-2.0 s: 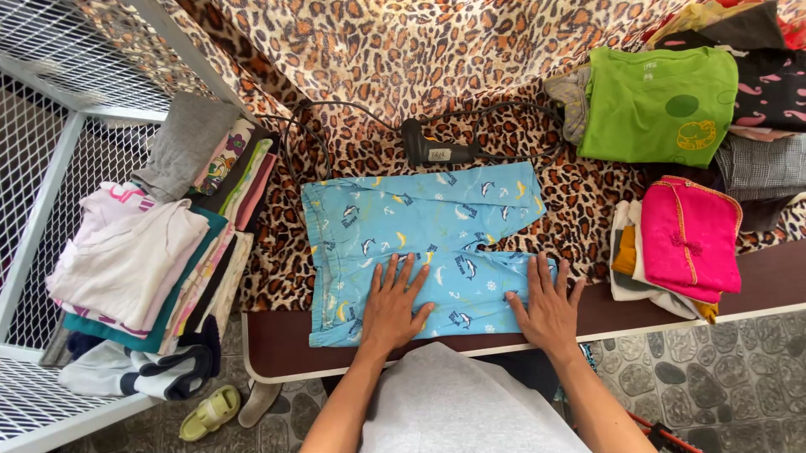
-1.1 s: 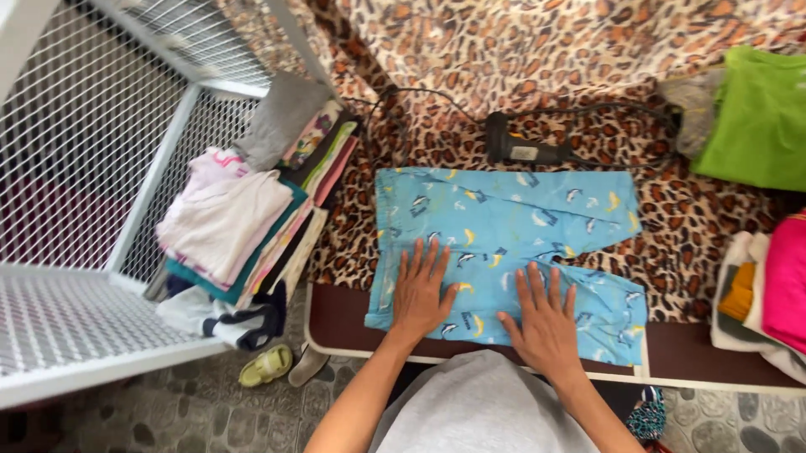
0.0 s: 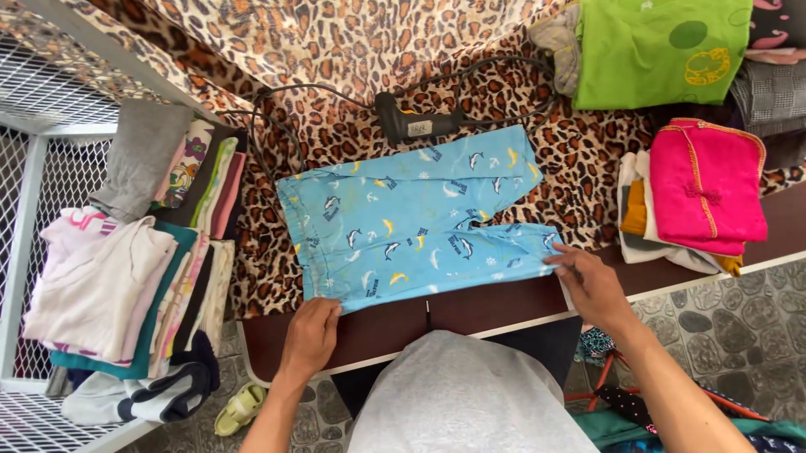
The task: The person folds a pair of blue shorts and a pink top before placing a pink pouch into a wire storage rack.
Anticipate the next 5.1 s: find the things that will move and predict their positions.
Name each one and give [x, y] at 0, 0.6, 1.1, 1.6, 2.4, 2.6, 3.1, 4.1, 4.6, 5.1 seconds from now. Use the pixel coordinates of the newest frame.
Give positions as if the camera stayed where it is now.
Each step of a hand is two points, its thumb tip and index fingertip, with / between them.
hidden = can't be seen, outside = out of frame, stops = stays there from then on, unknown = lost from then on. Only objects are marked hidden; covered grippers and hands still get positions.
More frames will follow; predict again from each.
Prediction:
light blue patterned shorts: [413, 224] [418, 192] [416, 192] [437, 182] [428, 215] [427, 219] [426, 222] [412, 223] [421, 224] [426, 219]
left hand: [338, 309]/[340, 309] [320, 169]/[311, 171] [311, 184]/[314, 178] [292, 240]/[303, 224] [313, 275]/[319, 273] [312, 283]/[320, 279] [324, 290]/[324, 277] [382, 227]/[383, 199] [393, 228]/[379, 197] [395, 228]/[383, 197]
right hand: [560, 268]/[553, 268] [519, 130]/[520, 128] [511, 150]/[528, 135] [583, 186]/[578, 167] [543, 229]/[541, 234] [545, 233]/[542, 235] [549, 232]/[545, 238] [409, 238]/[413, 201] [490, 207]/[512, 164] [393, 240]/[398, 200]

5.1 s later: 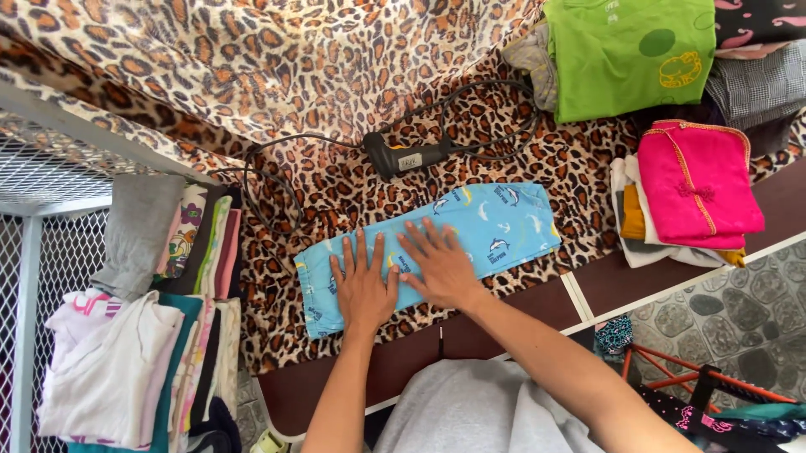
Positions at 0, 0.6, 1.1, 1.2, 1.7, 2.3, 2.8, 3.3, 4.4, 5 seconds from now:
light blue patterned shorts: [426, 252] [430, 254] [436, 249] [436, 250] [438, 247] [434, 250] [440, 248] [440, 247] [414, 267] [421, 275]
black corded barcode scanner: [402, 156] [402, 156] [402, 156] [402, 156] [402, 156] [402, 156] [402, 156] [402, 156] [390, 210] [370, 253]
left hand: [396, 265]/[381, 235] [398, 265]/[383, 234] [399, 267]/[382, 236] [404, 270]/[381, 235] [320, 310]/[287, 303] [403, 292]/[396, 275] [360, 294]/[356, 291] [313, 251]/[323, 241] [315, 281]/[320, 264] [317, 281]/[323, 267]
right hand: [396, 277]/[396, 236] [454, 238]/[470, 197] [467, 242]/[490, 198] [468, 242]/[490, 199] [466, 241]/[490, 199] [464, 243]/[488, 201] [384, 271]/[371, 264] [387, 279]/[369, 261] [408, 222]/[392, 207] [386, 263]/[376, 249]

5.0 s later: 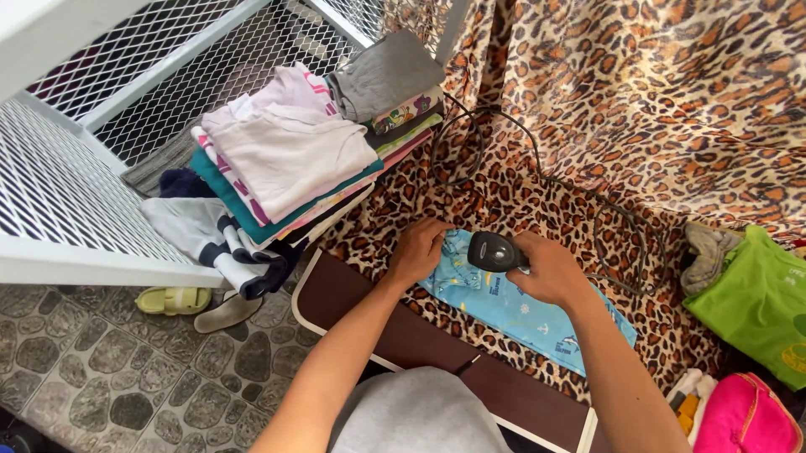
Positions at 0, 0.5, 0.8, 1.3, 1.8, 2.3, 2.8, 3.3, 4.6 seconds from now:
light blue patterned shorts: [523, 306] [526, 296] [530, 301] [535, 300] [536, 298] [541, 298] [522, 290] [524, 292] [535, 319]
black corded barcode scanner: [501, 254] [535, 219] [557, 209] [571, 216] stops
left hand: [440, 232]/[452, 227] [453, 238]/[455, 222] [436, 235]/[441, 228] [461, 241]/[468, 237] [451, 259]/[428, 226] [493, 279]/[511, 250] [485, 293]/[480, 288] [469, 312]/[480, 307] [502, 307]/[517, 278]
right hand: [511, 273]/[508, 256] [540, 247]/[546, 216] [541, 234]/[557, 206] [547, 332]/[568, 314] [546, 333]/[566, 316] [486, 290]/[508, 263] [602, 371]/[613, 378] [610, 378]/[604, 385] [490, 321]/[513, 291]

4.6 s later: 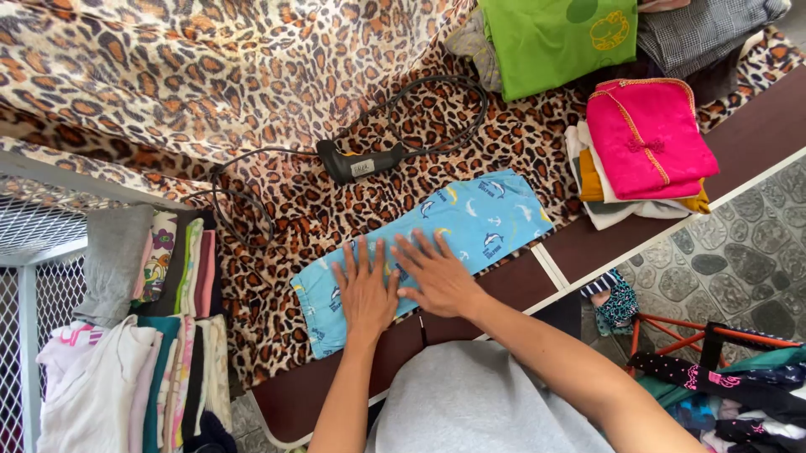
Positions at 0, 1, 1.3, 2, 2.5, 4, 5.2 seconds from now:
light blue patterned shorts: [426, 249] [417, 250] [399, 262] [397, 262] [396, 265] [365, 281] [364, 280]
left hand: [396, 272]/[381, 241] [399, 267]/[379, 237] [400, 268]/[379, 238] [395, 266]/[376, 236] [363, 290]/[336, 261] [403, 294]/[382, 295] [337, 327]/[299, 323]
right hand: [398, 292]/[392, 250] [490, 209]/[501, 177] [410, 257]/[427, 213] [412, 266]/[418, 222] [443, 226]/[462, 189] [358, 262]/[359, 242] [370, 298]/[366, 254]

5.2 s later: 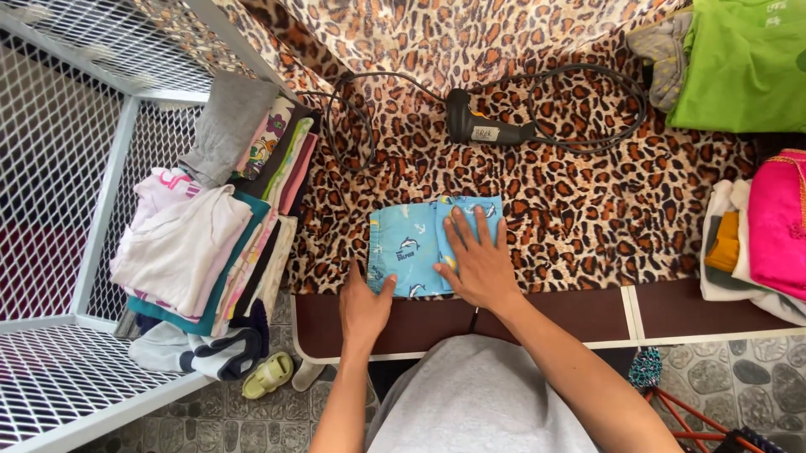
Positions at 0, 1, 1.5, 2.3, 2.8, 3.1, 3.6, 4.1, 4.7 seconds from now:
light blue patterned shorts: [433, 247] [473, 242] [478, 221] [472, 216] [469, 208] [288, 129] [207, 122] hidden hidden
pink top with gold trim: [781, 224] [781, 224] [781, 224] [781, 224] [781, 224] [781, 224] [781, 224] [781, 224] outside
left hand: [392, 279]/[355, 259] [447, 219]/[447, 193] [450, 255]/[430, 236] [481, 267]/[462, 207] [433, 238]/[447, 229] [271, 195]/[265, 137] [290, 174]/[228, 144] [483, 191]/[484, 173] [795, 259]/[789, 255]
right hand: [434, 266]/[446, 222] [484, 274]/[508, 234] [509, 225]/[525, 219] [469, 241]/[483, 196] [516, 235]/[489, 213] [368, 114]/[308, 100] [288, 124]/[253, 105] [504, 154]/[497, 130] [763, 304]/[759, 297]

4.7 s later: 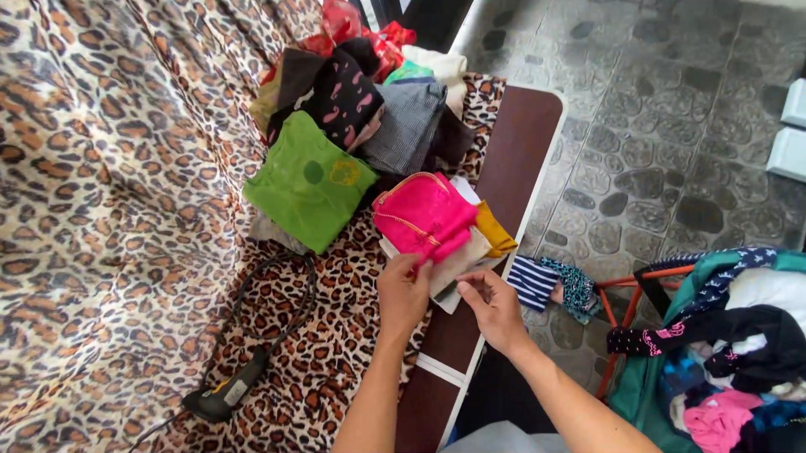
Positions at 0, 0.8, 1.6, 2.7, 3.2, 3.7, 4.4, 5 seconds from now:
pink top with gold trim: [424, 219] outside outside outside outside outside outside outside
left hand: [428, 260]/[429, 255] outside outside outside outside outside outside outside
right hand: [462, 284]/[459, 280] outside [316, 417]/[319, 415] [381, 414]/[385, 376] [349, 389]/[356, 379] [375, 337]/[369, 316] [312, 449]/[303, 442] [310, 451]/[304, 446]

